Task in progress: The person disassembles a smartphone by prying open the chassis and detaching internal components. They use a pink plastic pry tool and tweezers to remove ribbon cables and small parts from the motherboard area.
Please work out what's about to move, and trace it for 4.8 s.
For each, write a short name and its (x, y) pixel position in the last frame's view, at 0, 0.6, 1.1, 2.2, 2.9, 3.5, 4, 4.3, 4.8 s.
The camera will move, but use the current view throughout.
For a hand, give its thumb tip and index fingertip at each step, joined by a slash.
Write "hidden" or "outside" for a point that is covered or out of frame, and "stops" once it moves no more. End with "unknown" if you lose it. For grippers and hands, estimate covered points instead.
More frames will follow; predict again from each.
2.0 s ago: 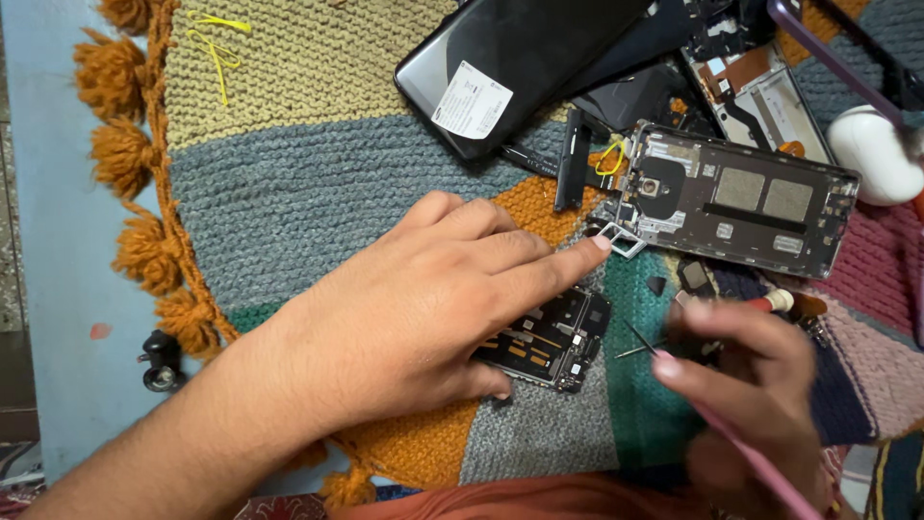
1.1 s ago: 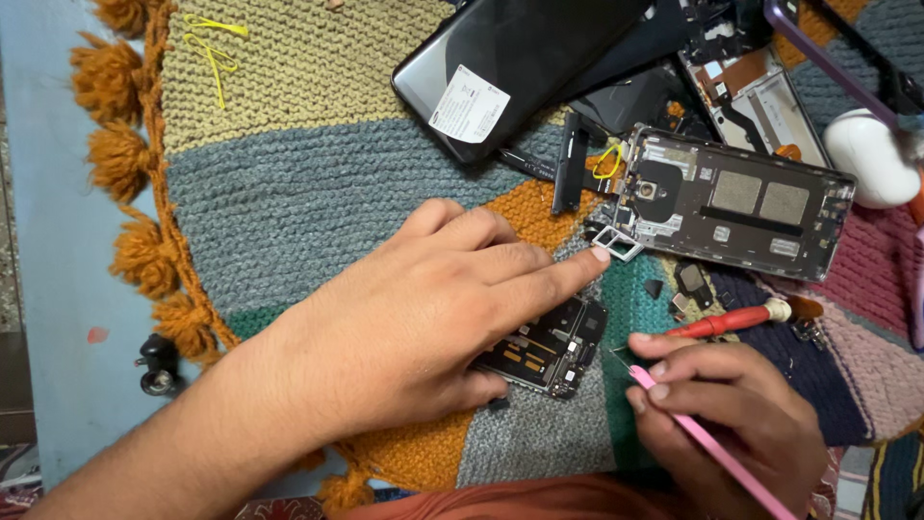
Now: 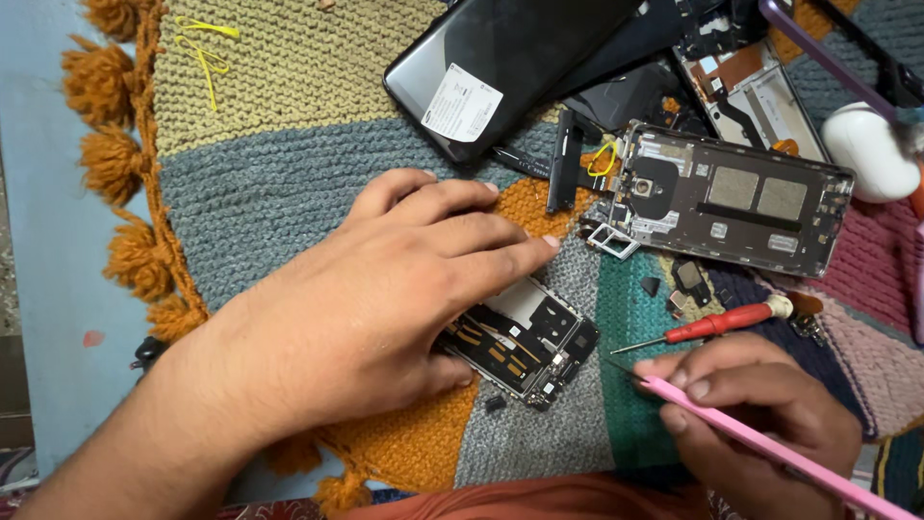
pink utility knife: (765, 445) (763, 413) (682, 471) (706, 435) (707, 389) (702, 374) (671, 477) (680, 466) (679, 464)
open phone chassis with orange flex cables: (498, 321) (505, 303) (529, 302) (528, 292) stops
left hand: (469, 377)/(553, 246) (438, 307)/(553, 243) (465, 245)/(525, 181) (448, 401)/(516, 204) (452, 380)/(523, 202) (447, 385)/(521, 208) (446, 391)/(516, 209) (448, 394)/(525, 208) (451, 383)/(526, 203)
right hand: (669, 411)/(697, 388) (667, 415)/(668, 389) (604, 452)/(616, 445) (615, 422)/(619, 405) (608, 394)/(613, 375) (609, 385)/(614, 373) (599, 454)/(625, 448) (599, 453)/(622, 436) (599, 449)/(617, 431)

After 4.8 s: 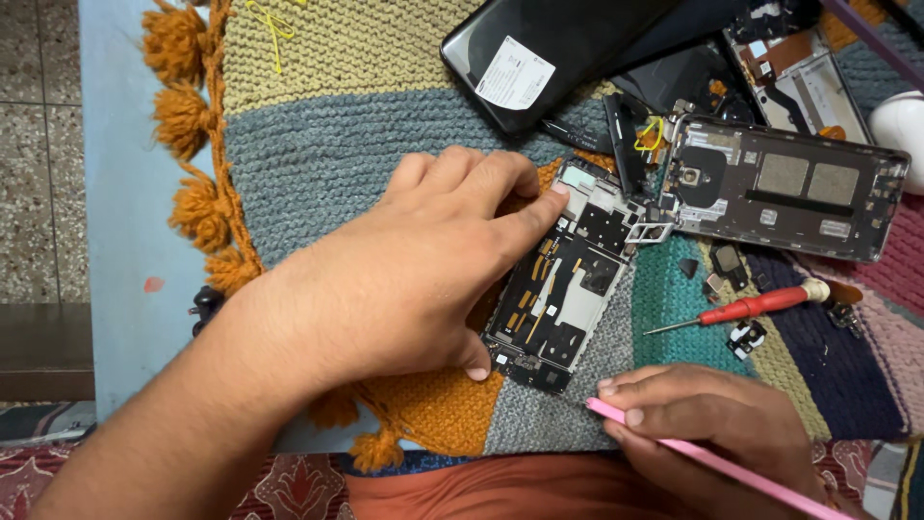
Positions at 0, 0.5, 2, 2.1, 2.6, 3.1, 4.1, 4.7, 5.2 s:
pink utility knife: (700, 456) (610, 451) (655, 449) (661, 446) (656, 407) (611, 342) hidden hidden (595, 369)
open phone chassis with orange flex cables: (563, 276) (561, 275) (545, 274) (545, 273) (535, 269) (538, 264) (560, 260) stops
left hand: (474, 364)/(560, 188) (471, 359)/(555, 188) (469, 363)/(536, 191) (488, 355)/(540, 188) (503, 413)/(477, 327) (530, 379)/(473, 316) (554, 376)/(499, 310) (553, 382)/(498, 313) (553, 385)/(498, 314)
right hand: (618, 439)/(638, 421) (593, 449)/(602, 446) (711, 509)/(657, 434) (718, 512)/(658, 438) (652, 451)/(634, 378) (648, 383)/(612, 328) (628, 396)/(589, 346) (612, 411)/(577, 354) (617, 391)/(575, 351)

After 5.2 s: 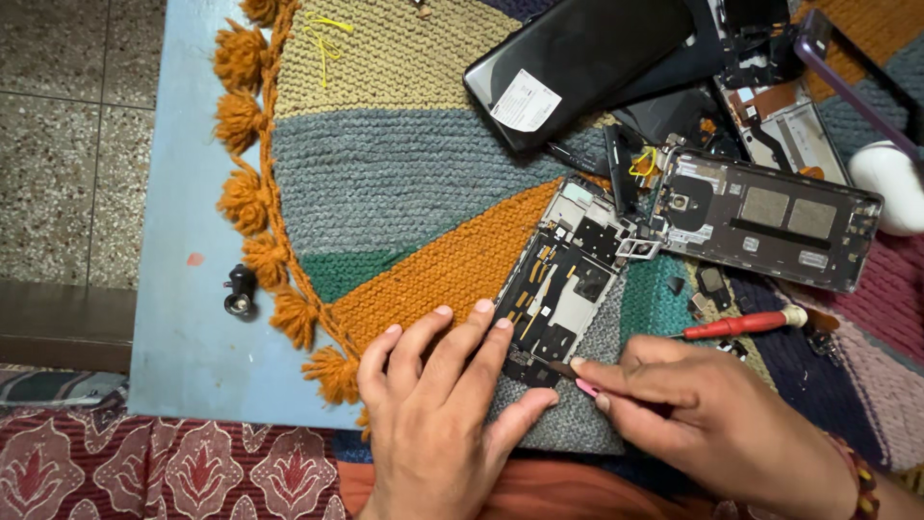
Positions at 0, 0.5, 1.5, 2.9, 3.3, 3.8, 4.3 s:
left hand: (548, 398)/(500, 324) (546, 396)/(501, 322) (546, 397)/(499, 318) (548, 399)/(495, 310) (543, 390)/(488, 312) (540, 386)/(484, 319) (548, 389)/(473, 304)
right hand: (612, 412)/(574, 369) (599, 436)/(576, 375) (609, 423)/(569, 370) (621, 409)/(576, 365) (610, 401)/(565, 361) (606, 406)/(564, 362) (600, 406)/(564, 365)

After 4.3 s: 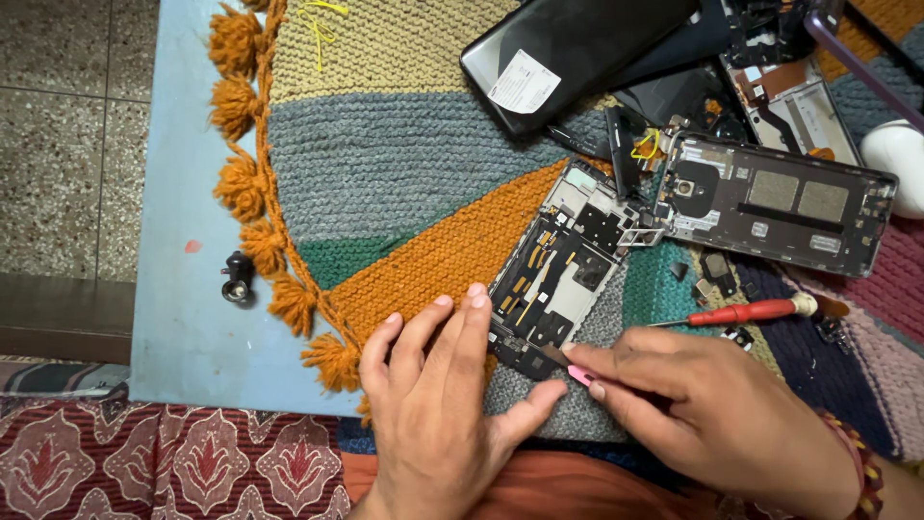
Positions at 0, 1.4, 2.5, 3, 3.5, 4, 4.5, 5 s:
pink utility knife: (583, 376) (575, 345) (572, 339) (575, 341) (577, 379) (577, 384) (578, 389) (582, 383)
right hand: (604, 396)/(567, 355) (529, 372)/(541, 334) (526, 356)/(540, 335) (527, 356)/(537, 337) (529, 406)/(542, 351) (532, 402)/(546, 349) (537, 401)/(551, 358) (531, 399)/(550, 356)

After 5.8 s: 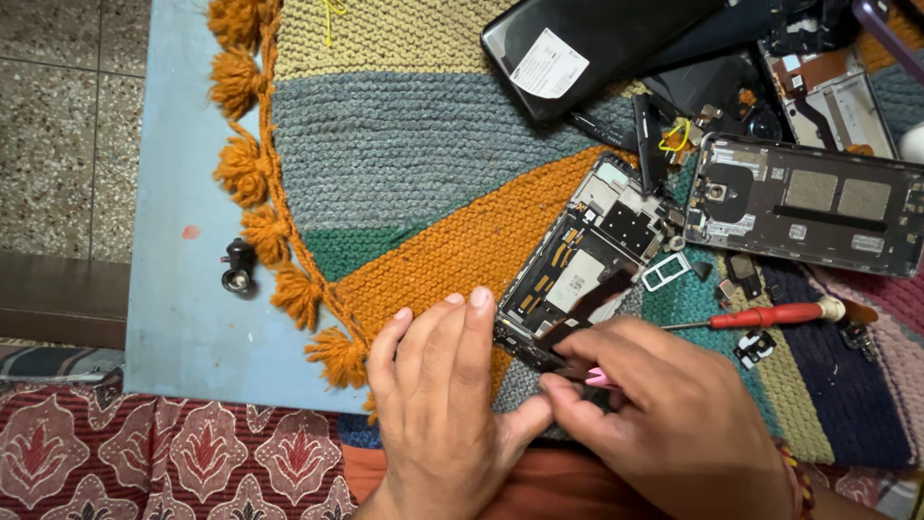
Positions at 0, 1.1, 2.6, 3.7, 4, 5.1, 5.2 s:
pink utility knife: (598, 377) (683, 434) (704, 411) (765, 370) (679, 454) (659, 449) (662, 454)
open phone chassis with orange flex cables: (580, 261) (584, 263) (494, 270) stops
small black circuit board with ribbon cable: (540, 355) (580, 343) (588, 363) (590, 398) (590, 398) (594, 414) (592, 413)
left hand: (547, 379)/(475, 296) (554, 390)/(502, 305) (518, 390)/(430, 305) (572, 452)/(563, 443) (573, 457)/(563, 455) (586, 470)/(571, 454) (583, 470)/(571, 454)
right hand: (551, 395)/(567, 352) (628, 401)/(649, 373) (635, 399)/(643, 380) (648, 445)/(627, 414) (641, 442)/(623, 409) (608, 459)/(614, 428) (601, 454)/(607, 428)

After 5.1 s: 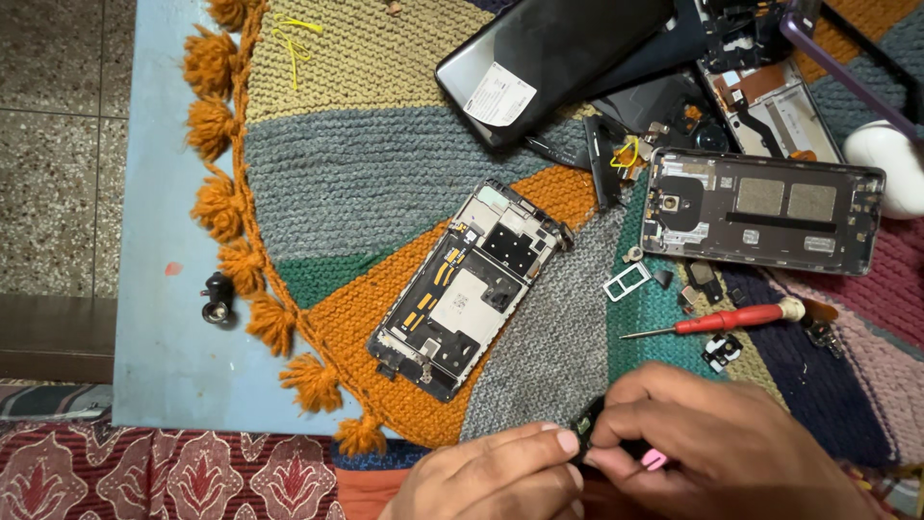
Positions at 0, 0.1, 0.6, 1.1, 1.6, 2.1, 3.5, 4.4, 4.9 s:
pink utility knife: (654, 459) (658, 465) (673, 447) (690, 435) hidden hidden hidden hidden (711, 458)
small black circuit board with ribbon cable: (585, 426) (582, 425) (592, 422) (585, 414) (589, 417) (587, 420) (584, 421) (577, 444) (570, 435)
left hand: (579, 484)/(562, 468) (576, 484)/(562, 468) (584, 490)/(561, 470) (571, 491)/(559, 486) (570, 491)/(569, 472) (571, 460)/(562, 461) (554, 430)/(526, 352) (571, 459)/(564, 408) (560, 452)/(556, 402)
right hand: (604, 472)/(608, 440) (597, 468)/(602, 440) (611, 466)/(626, 439) (617, 454)/(678, 454) (610, 468)/(669, 482) (618, 479)/(690, 495) (629, 468)/(616, 433) (634, 489)/(645, 472) (609, 460)/(696, 452)

